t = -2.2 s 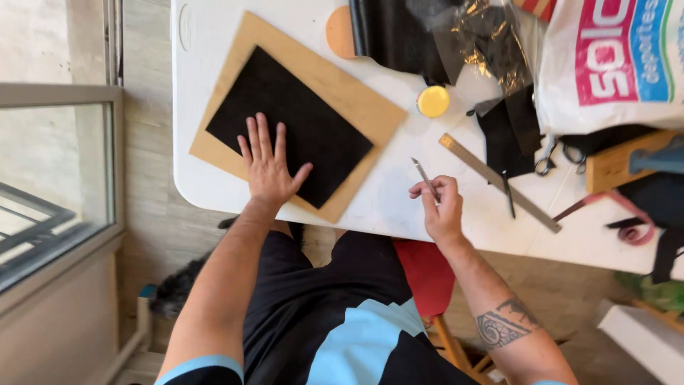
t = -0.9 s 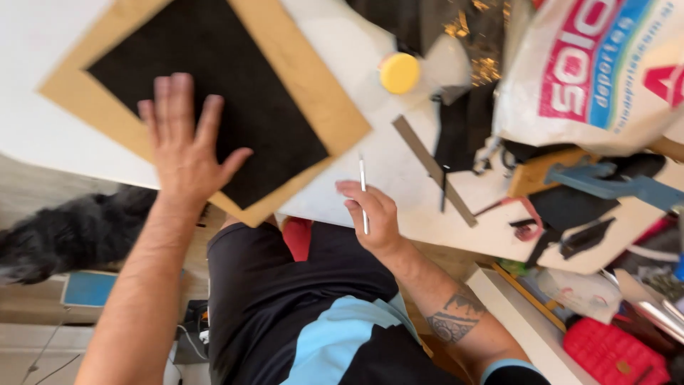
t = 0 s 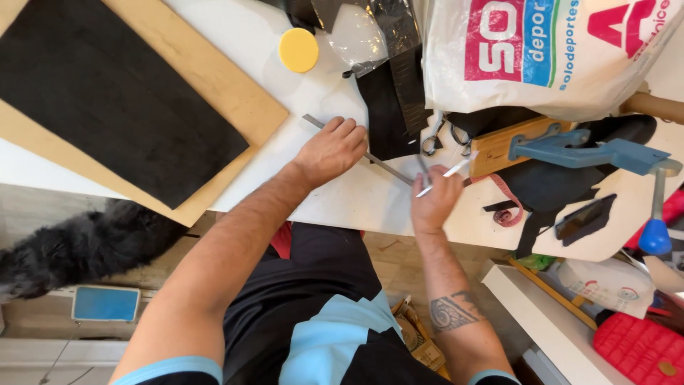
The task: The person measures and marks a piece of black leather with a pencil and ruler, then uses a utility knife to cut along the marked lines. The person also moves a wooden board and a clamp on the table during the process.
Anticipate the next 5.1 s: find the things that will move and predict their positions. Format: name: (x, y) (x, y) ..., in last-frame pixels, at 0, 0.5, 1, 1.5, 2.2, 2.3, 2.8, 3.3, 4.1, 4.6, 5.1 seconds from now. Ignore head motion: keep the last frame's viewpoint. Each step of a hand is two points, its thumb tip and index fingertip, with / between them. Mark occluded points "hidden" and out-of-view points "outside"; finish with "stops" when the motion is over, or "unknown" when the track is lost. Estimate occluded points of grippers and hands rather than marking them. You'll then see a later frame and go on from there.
steel ruler: (366, 155) (284, 190) (186, 139) (189, 131) (193, 130) (190, 128) (191, 127) (192, 128) (207, 139) stops
silver craft knife: (445, 176) (390, 213) (282, 194) (281, 197) (279, 203) (281, 202) (283, 199) (283, 200) (289, 205) stops
black pen: (423, 167) (452, 139) stops
left hand: (357, 144)/(357, 145) (233, 185)/(226, 192) (94, 81)/(113, 84) (119, 105)/(114, 88) (124, 105)/(126, 89) stops
right hand: (420, 173)/(427, 175) (363, 227)/(370, 219) (256, 206)/(265, 195) (255, 202)/(259, 200) (254, 208)/(258, 204) (255, 209)/(259, 204) (258, 204)/(263, 201) (258, 206)/(262, 200) (263, 209)/(270, 204) stops

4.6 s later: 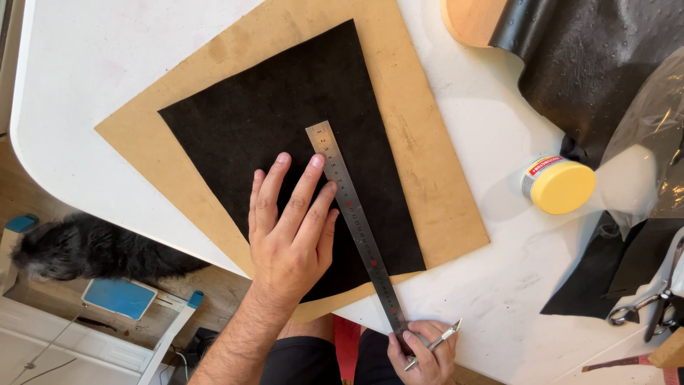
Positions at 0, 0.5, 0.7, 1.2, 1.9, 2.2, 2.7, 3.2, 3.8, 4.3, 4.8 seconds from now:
silver craft knife: (433, 345) (432, 345) (432, 345) (434, 344) (436, 343) (436, 343) (435, 343) (443, 347) (449, 315) (460, 311) (456, 323)
left hand: (330, 205)/(334, 184) (331, 205)/(334, 186) (332, 205)/(333, 184) (331, 206)/(332, 185) (332, 205)/(332, 185) (331, 206)/(332, 185) (331, 206)/(332, 183) (360, 217)/(331, 187) stops
right hand: (392, 333)/(406, 335) (390, 332)/(406, 335) (390, 333)/(405, 336) (391, 335)/(406, 335) (393, 334)/(408, 334) (393, 333)/(408, 334) (392, 333)/(408, 334) (397, 350)/(417, 338) (409, 308)/(421, 306) (426, 305)/(440, 300) (435, 327)/(441, 305)

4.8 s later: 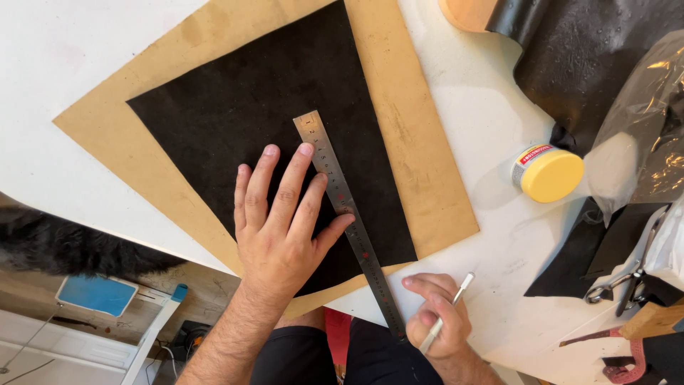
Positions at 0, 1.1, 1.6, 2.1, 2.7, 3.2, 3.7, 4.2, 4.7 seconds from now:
steel ruler: (352, 224) (345, 221) (347, 219) (346, 221) (346, 218) (345, 215) (342, 207) stops
silver craft knife: (447, 313) (357, 177) (353, 177) (355, 175) (353, 178) (351, 181) (354, 181) (347, 183) (345, 182)
left hand: (354, 209)/(322, 178) (346, 206)/(323, 159) (346, 201)/(326, 157) (347, 200)/(324, 156) (336, 198)/(324, 158) (341, 192)/(323, 145) (299, 127)/(308, 139) (316, 128)/(293, 67) (313, 119)/(306, 133)
right hand: (426, 318)/(432, 296) (338, 139)/(336, 136) (332, 137)/(335, 131) (331, 131)/(329, 129) (332, 133)/(328, 126) (334, 134)/(331, 129) (331, 131)/(331, 125) stops

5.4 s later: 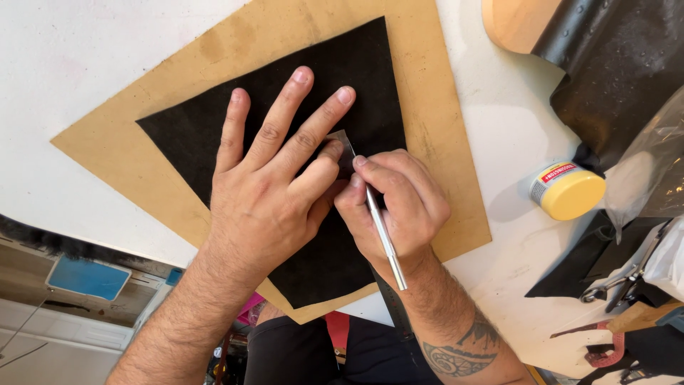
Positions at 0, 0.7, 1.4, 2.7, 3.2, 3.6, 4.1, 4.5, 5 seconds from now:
steel ruler: (371, 241) (368, 237) (365, 239) (370, 232) stops
silver craft knife: (378, 222) (382, 214) (375, 221) (387, 243) (479, 260) (446, 263) (400, 232) (391, 240) (398, 249)
left hand: (344, 148)/(331, 160) (347, 152)/(327, 166) (343, 150)/(328, 162) (353, 163)/(325, 166) (363, 168)/(327, 162) (364, 170)/(331, 148) (367, 166)/(329, 154) (359, 169)/(327, 154) (357, 171)/(328, 156)
right hand: (362, 168)/(358, 164) (359, 166)/(357, 155) (360, 167)/(356, 163) (371, 191)/(367, 190) (462, 224)/(472, 220) (432, 238)/(424, 226) (388, 209)/(380, 193) (379, 206)/(373, 193) (384, 212)/(377, 202)

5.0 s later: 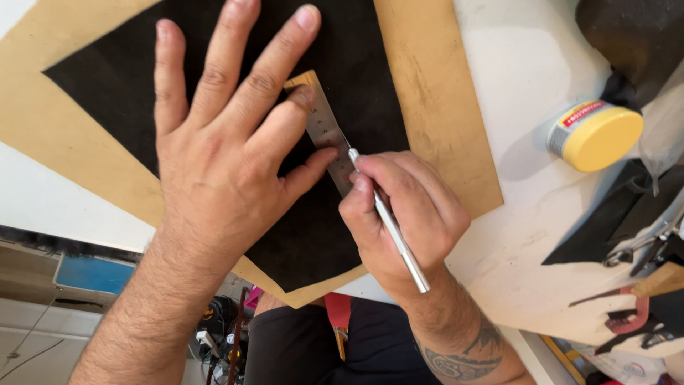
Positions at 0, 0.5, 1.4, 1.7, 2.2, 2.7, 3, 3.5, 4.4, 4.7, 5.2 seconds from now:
silver craft knife: (387, 217) (426, 235) (460, 211) (457, 212) (455, 213) (406, 209) (391, 198) (372, 214) (388, 219) (400, 228) (404, 239)
left hand: (337, 130)/(297, 111) (352, 144)/(304, 100) (374, 204)/(324, 147) (374, 203)/(324, 147) (377, 203)/(323, 148) (367, 211)/(323, 149) (355, 200)/(325, 151) (346, 195)/(336, 155) (360, 198)/(336, 154) stops
right hand: (366, 172)/(358, 162) (418, 211)/(412, 194) (450, 194)/(439, 179) (449, 193)/(437, 178) (446, 193)/(437, 179) (393, 178)/(378, 165) (378, 168)/(364, 154) (352, 161)/(348, 152) (366, 181)/(360, 167) (378, 191)/(371, 180) (381, 204)/(377, 196)

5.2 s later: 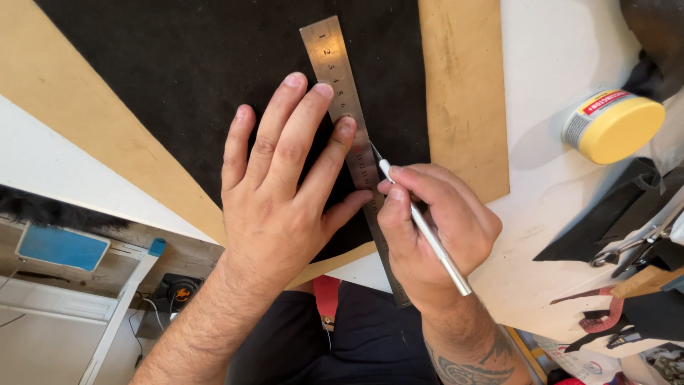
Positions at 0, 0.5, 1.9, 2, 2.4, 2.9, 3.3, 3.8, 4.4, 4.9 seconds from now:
steel ruler: (362, 163) (364, 162) (361, 159) (362, 160) (361, 159) (359, 160) (360, 159) (344, 161) (505, 119) (506, 112)
silver craft knife: (420, 220) (424, 238) (432, 246) (431, 245) (430, 255) (427, 262) (426, 260) (437, 288) (528, 256) (463, 289)
left hand: (377, 179)/(349, 125) (379, 172)/(348, 127) (388, 171)/(350, 125) (388, 171)/(349, 125) (387, 172)/(347, 125) (389, 176)/(347, 126) (387, 181)/(346, 124) (346, 182)/(327, 140) (324, 173)/(322, 151) (380, 316)/(369, 324)
right hand: (399, 181)/(393, 173) (405, 203)/(400, 190) (408, 217)/(409, 204) (409, 217)/(407, 205) (411, 227)/(409, 214) (405, 230)/(407, 221) (410, 230)/(408, 221) (400, 262)/(417, 263) (489, 227)/(512, 229) (430, 276)/(447, 268)

